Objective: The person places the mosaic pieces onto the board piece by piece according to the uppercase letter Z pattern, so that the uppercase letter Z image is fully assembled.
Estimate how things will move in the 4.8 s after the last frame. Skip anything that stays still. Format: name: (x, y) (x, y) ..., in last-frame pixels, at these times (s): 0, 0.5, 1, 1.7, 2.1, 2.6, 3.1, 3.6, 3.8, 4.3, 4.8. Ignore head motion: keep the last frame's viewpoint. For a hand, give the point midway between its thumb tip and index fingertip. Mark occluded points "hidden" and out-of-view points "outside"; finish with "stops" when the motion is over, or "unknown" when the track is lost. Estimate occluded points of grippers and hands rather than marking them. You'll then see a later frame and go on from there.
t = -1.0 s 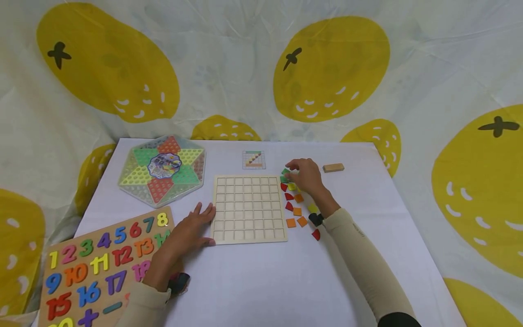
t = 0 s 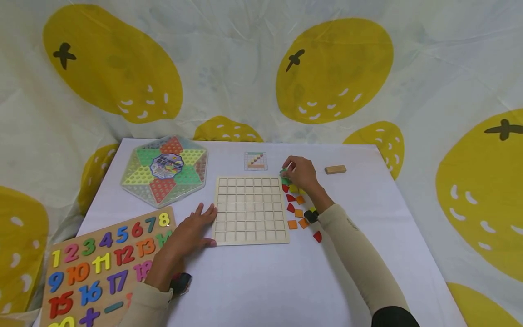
green square tile: (283, 173) (267, 180) stops
green square tile: (286, 182) (286, 182) (286, 182) (286, 182) (286, 181) (286, 181) (280, 177) (267, 177) (262, 179) (257, 182) (258, 182)
right hand: (288, 171) (273, 179) (272, 180) (291, 179) (289, 181) (290, 181) (286, 176) (273, 176) (269, 178) (264, 180) (274, 178)

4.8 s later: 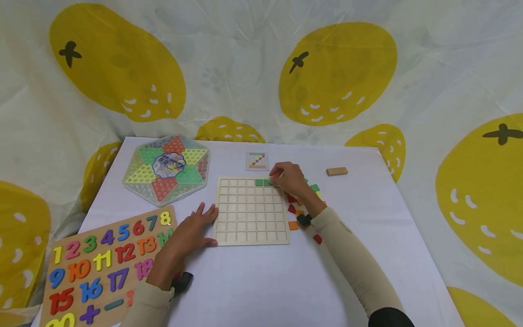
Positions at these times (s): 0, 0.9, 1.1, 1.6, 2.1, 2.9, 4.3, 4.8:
green square tile: (296, 181) (295, 181) (294, 182) (289, 179) (277, 177) (252, 181) stops
right hand: (276, 179) (301, 181) (301, 181) (294, 178) (282, 175) (259, 180) (292, 178) (310, 180)

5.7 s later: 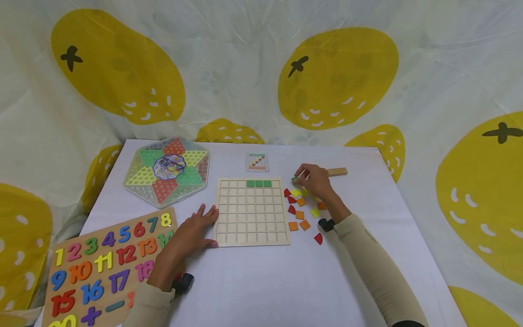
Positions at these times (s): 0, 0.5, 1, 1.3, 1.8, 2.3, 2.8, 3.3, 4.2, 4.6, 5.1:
green square tile: (295, 180) (277, 176) (253, 180) (244, 182) stops
green square tile: (314, 189) (314, 189) (314, 189) (314, 189) (314, 189) (314, 189) (314, 189) (314, 189) (314, 189) (313, 190) (298, 184)
right hand: (300, 179) (284, 174) (260, 179) (250, 181) (248, 183) (250, 182) (270, 179) (300, 181) (319, 188) (319, 188) (305, 182)

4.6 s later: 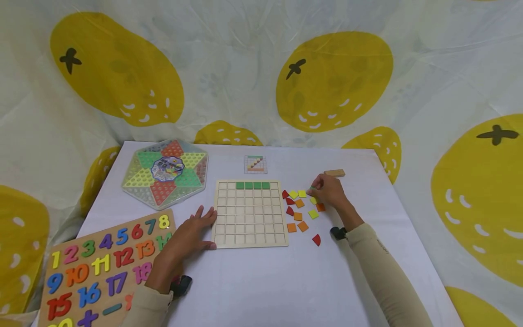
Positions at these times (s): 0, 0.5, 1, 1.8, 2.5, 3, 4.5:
green square tile: (311, 191) (296, 186) (271, 183) (237, 185) (231, 186) stops
right hand: (317, 189) (303, 183) (278, 181) (243, 184) (238, 186) (255, 182) (292, 198)

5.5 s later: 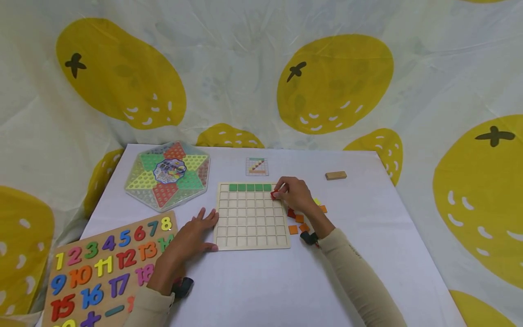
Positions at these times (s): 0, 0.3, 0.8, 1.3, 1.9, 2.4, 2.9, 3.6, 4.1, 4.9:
yellow square tile: (305, 195) (305, 195) (305, 195) (305, 195) (304, 195) (304, 195) (298, 192) (264, 194) (259, 195) (259, 195)
right hand: (279, 193) (275, 194) (274, 194) (273, 194) (294, 190) (308, 196) (302, 191) (271, 194) (266, 195) (283, 193)

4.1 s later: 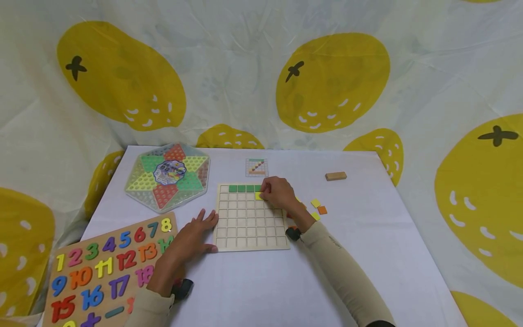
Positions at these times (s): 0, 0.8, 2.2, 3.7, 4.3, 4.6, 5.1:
red quarter-circle tile: (292, 207) (292, 207) (286, 203) (260, 204) stops
right hand: (265, 196) (283, 193) (292, 203) (264, 203) (290, 196) (299, 200) (298, 202)

